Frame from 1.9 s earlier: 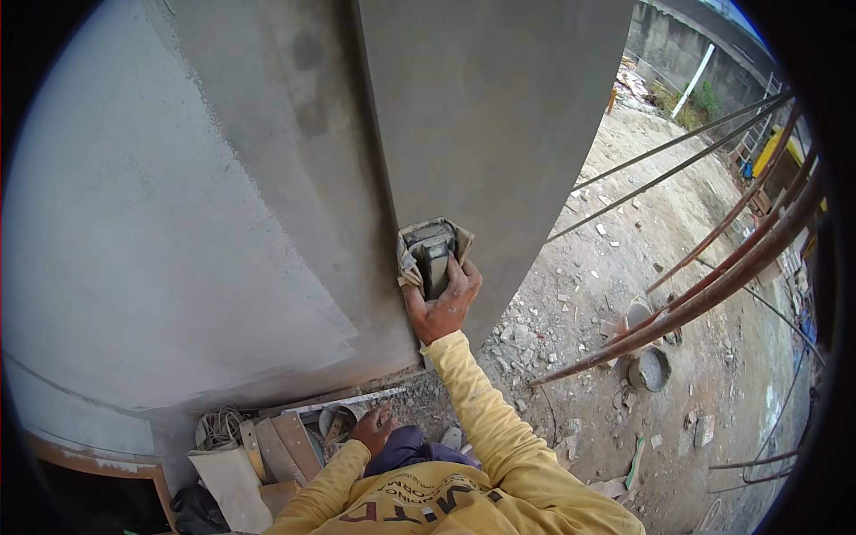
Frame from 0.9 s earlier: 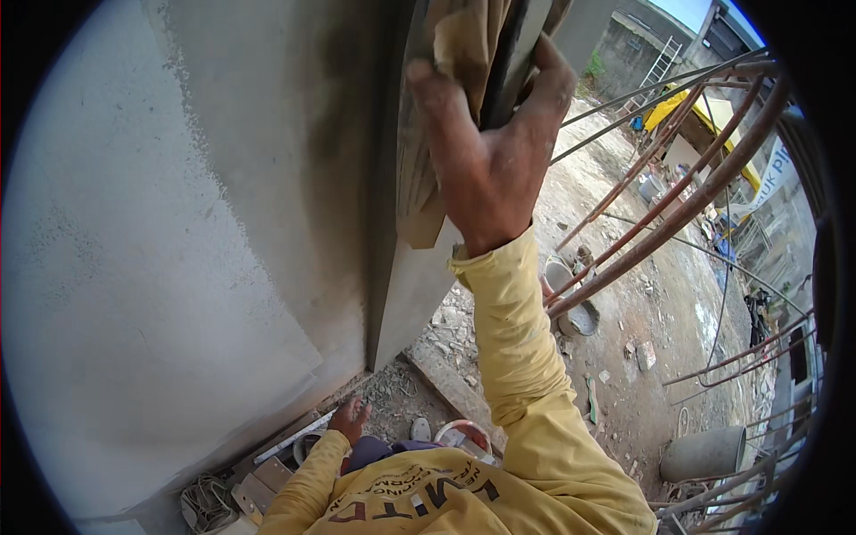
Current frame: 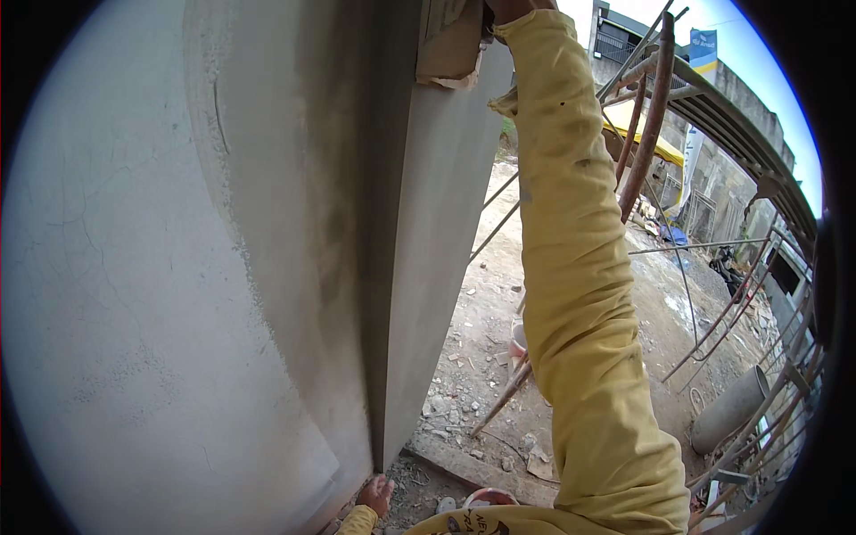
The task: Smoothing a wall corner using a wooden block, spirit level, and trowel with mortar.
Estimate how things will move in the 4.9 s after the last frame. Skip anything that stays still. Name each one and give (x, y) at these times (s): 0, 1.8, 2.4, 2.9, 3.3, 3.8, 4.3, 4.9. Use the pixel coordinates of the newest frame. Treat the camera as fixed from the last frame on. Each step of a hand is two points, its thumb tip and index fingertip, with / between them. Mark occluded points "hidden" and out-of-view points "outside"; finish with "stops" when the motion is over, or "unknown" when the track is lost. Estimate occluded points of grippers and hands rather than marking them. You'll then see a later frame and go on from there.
paper-wrapped plastering float: (452, 33) (439, 69) (416, 391) (376, 470) (201, 365) (321, 347) (322, 183) outside
left hand: (392, 481)/(381, 476) (417, 429)/(412, 418) (425, 440)/(401, 405) (402, 453)/(322, 376) (302, 407)/(244, 333) (218, 384)/(232, 265) (370, 215)/(283, 170) outside
right hand: outside (438, 19)/(480, 11) (477, 375)/(433, 348) (404, 352)/(341, 420) (361, 332)/(323, 412) (458, 408)/(452, 291) (367, 359)/(435, 256) (449, 338)/(451, 314)

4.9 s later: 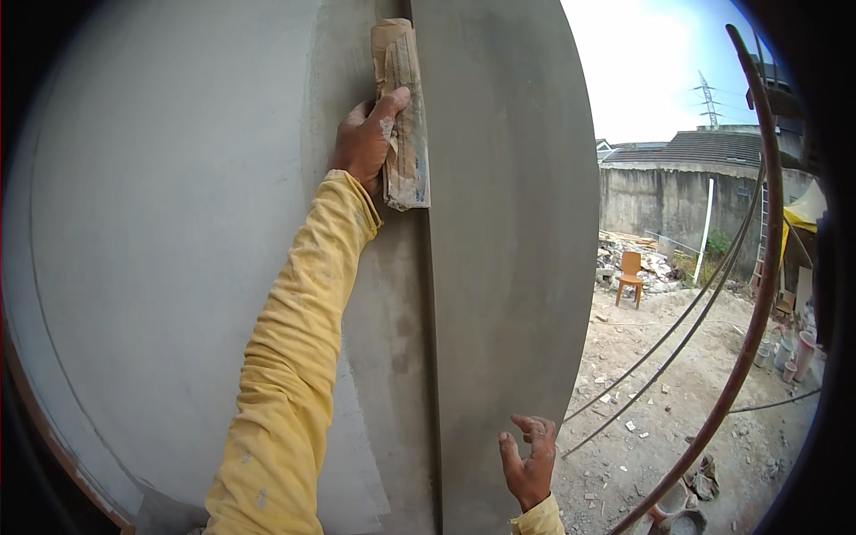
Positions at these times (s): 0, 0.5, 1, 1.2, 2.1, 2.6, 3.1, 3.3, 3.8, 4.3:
paper-wrapped plastering float: (401, 115) (389, 36) (408, 214) (389, 51) (413, 365) (418, 425) (427, 524) outside outside outside
left hand: (401, 94)/(408, 102) (392, 12)/(396, 25) (404, 197)/(404, 190) (388, 31)/(385, 36) (420, 375)/(394, 337) (422, 423)/(403, 394) outside/(416, 515) outside outside outside
right hand: (505, 440)/(517, 422) (564, 493)/(572, 486) (560, 489)/(567, 482) (560, 504)/(566, 498) outside outside outside outside outside outside

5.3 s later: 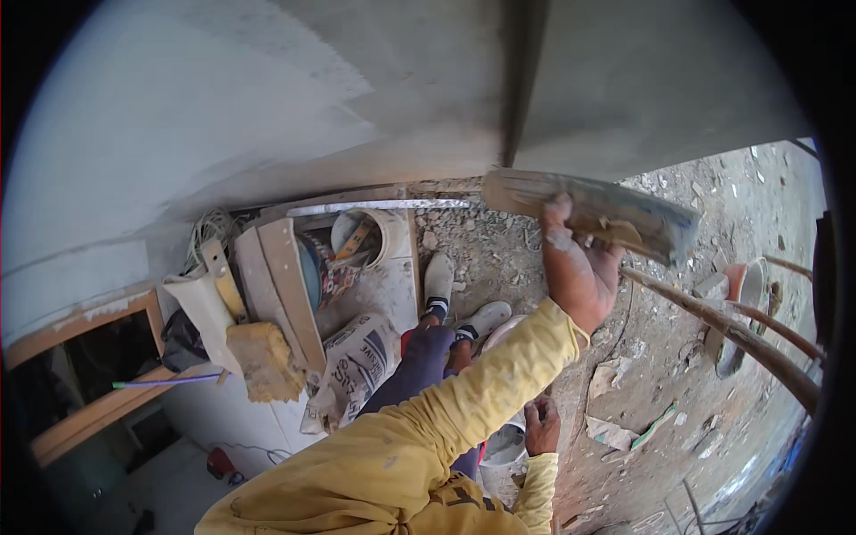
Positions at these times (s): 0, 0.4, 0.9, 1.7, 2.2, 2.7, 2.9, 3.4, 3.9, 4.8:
paper-wrapped plastering float: (591, 214) (363, 307) (280, 294) (284, 300) stops
yellow spirit level: (353, 241) (353, 241) (353, 241) (364, 244) (380, 312) (396, 393) (442, 429) (456, 413) (451, 414) (444, 434)
left hand: (555, 205)/(570, 195) (359, 306)/(351, 290) (285, 293)/(263, 290) (424, 463)/(416, 450) (377, 386)/(387, 368) (396, 379)/(416, 381) (451, 420)/(453, 407) (446, 460)/(449, 445) (452, 433)/(456, 420) (428, 435)/(441, 438)
right hand: (529, 407)/(533, 399) (519, 404)/(522, 401) (468, 362)/(474, 356) (356, 237)/(362, 236) (408, 314)/(392, 318) (409, 386)/(428, 358) (436, 375)/(443, 354) (476, 379)/(483, 373) (494, 377)/(468, 371) (464, 440)/(467, 435)

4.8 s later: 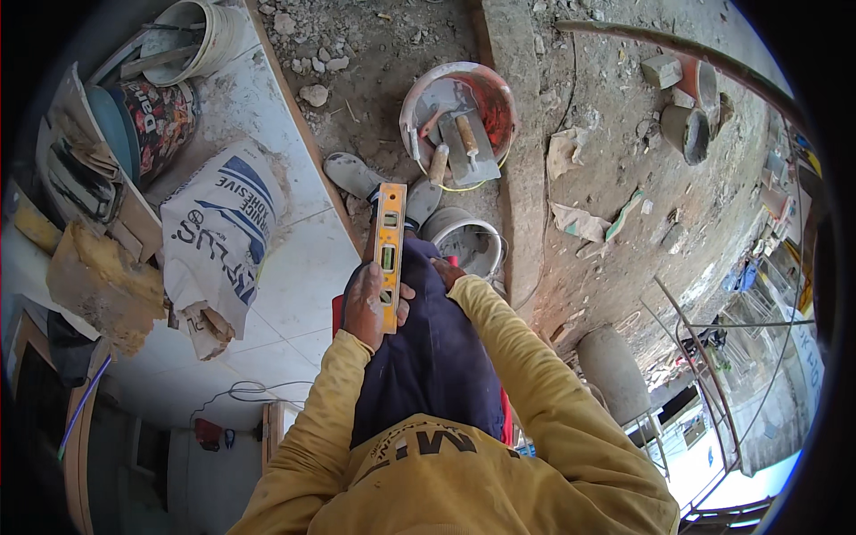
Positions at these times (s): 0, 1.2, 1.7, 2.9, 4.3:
yellow spirit level: (388, 258) (442, 292) (390, 224) (427, 177) (419, 203)
pointed mortar trowel: (440, 154) (440, 154) (438, 152) (461, 203) (475, 221)
left hand: (364, 270)/(386, 270) (412, 257)/(418, 257) (377, 220)/(376, 220) (402, 170)/(401, 186) (406, 194)/(394, 199)
right hand: (415, 267)/(415, 260) (426, 263)/(415, 249) (423, 167)/(435, 170) (441, 283)/(458, 247) (455, 289)/(467, 254)

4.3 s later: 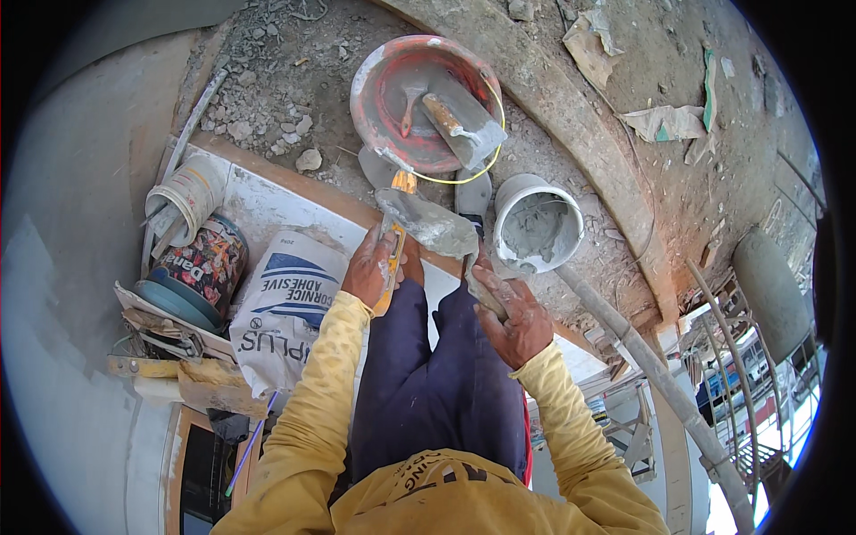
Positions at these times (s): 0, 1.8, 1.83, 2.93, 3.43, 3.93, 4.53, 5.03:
yellow spirit level: (392, 245) (364, 210) (365, 210) (391, 215) (390, 218) (386, 221) (390, 227) (380, 217)
pointed mortar trowel: (448, 242) (422, 288) (424, 287) (433, 257) (438, 261) (431, 268) (424, 260) (425, 257)
left hand: (389, 232)/(398, 231) (342, 203)/(368, 199) (344, 203)/(370, 198) (364, 206)/(390, 194) (366, 214)/(387, 202) (362, 217)/(381, 200) (370, 223)/(381, 210) (358, 211)/(379, 199)
right hand: (482, 311)/(481, 267) (464, 364)/(467, 324) (465, 363)/(466, 324) (453, 342)/(460, 301) (454, 342)/(460, 302) (448, 345)/(453, 305) (440, 339)/(446, 298) (447, 334)/(452, 295)

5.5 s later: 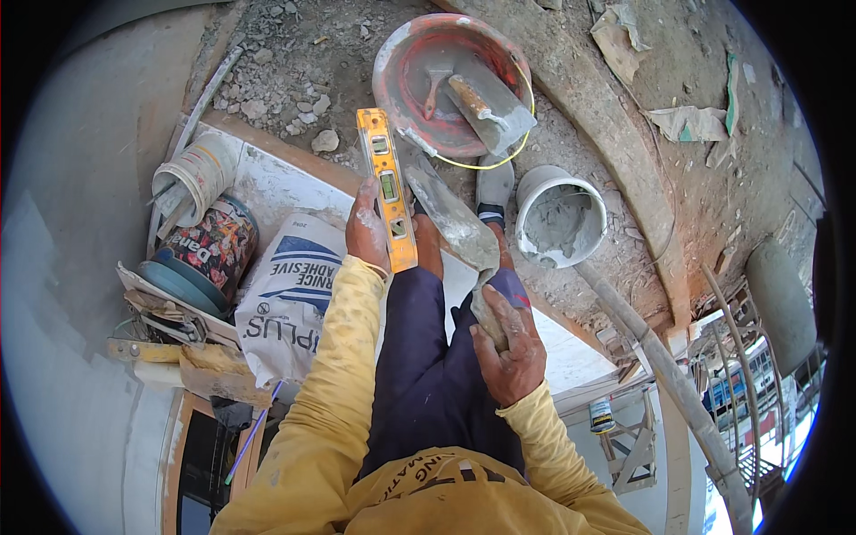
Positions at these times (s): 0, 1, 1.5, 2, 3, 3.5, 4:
yellow spirit level: (388, 190) (376, 170) (391, 171) (380, 157) (371, 156) (370, 157) (361, 156)
pointed mortar trowel: (465, 238) (448, 273) (476, 250) (468, 285) (457, 278) (453, 278) (456, 288)
left hand: (367, 179)/(396, 179) (358, 166)/(382, 163) (363, 163)/(385, 160) (359, 150)/(384, 145) (346, 154)/(368, 138) (345, 155)/(373, 140) (336, 154)/(365, 137)
right hand: (479, 333)/(488, 290) (481, 355)/(484, 316) (491, 342)/(499, 301) (500, 364)/(503, 328) (484, 369)/(489, 331) stops

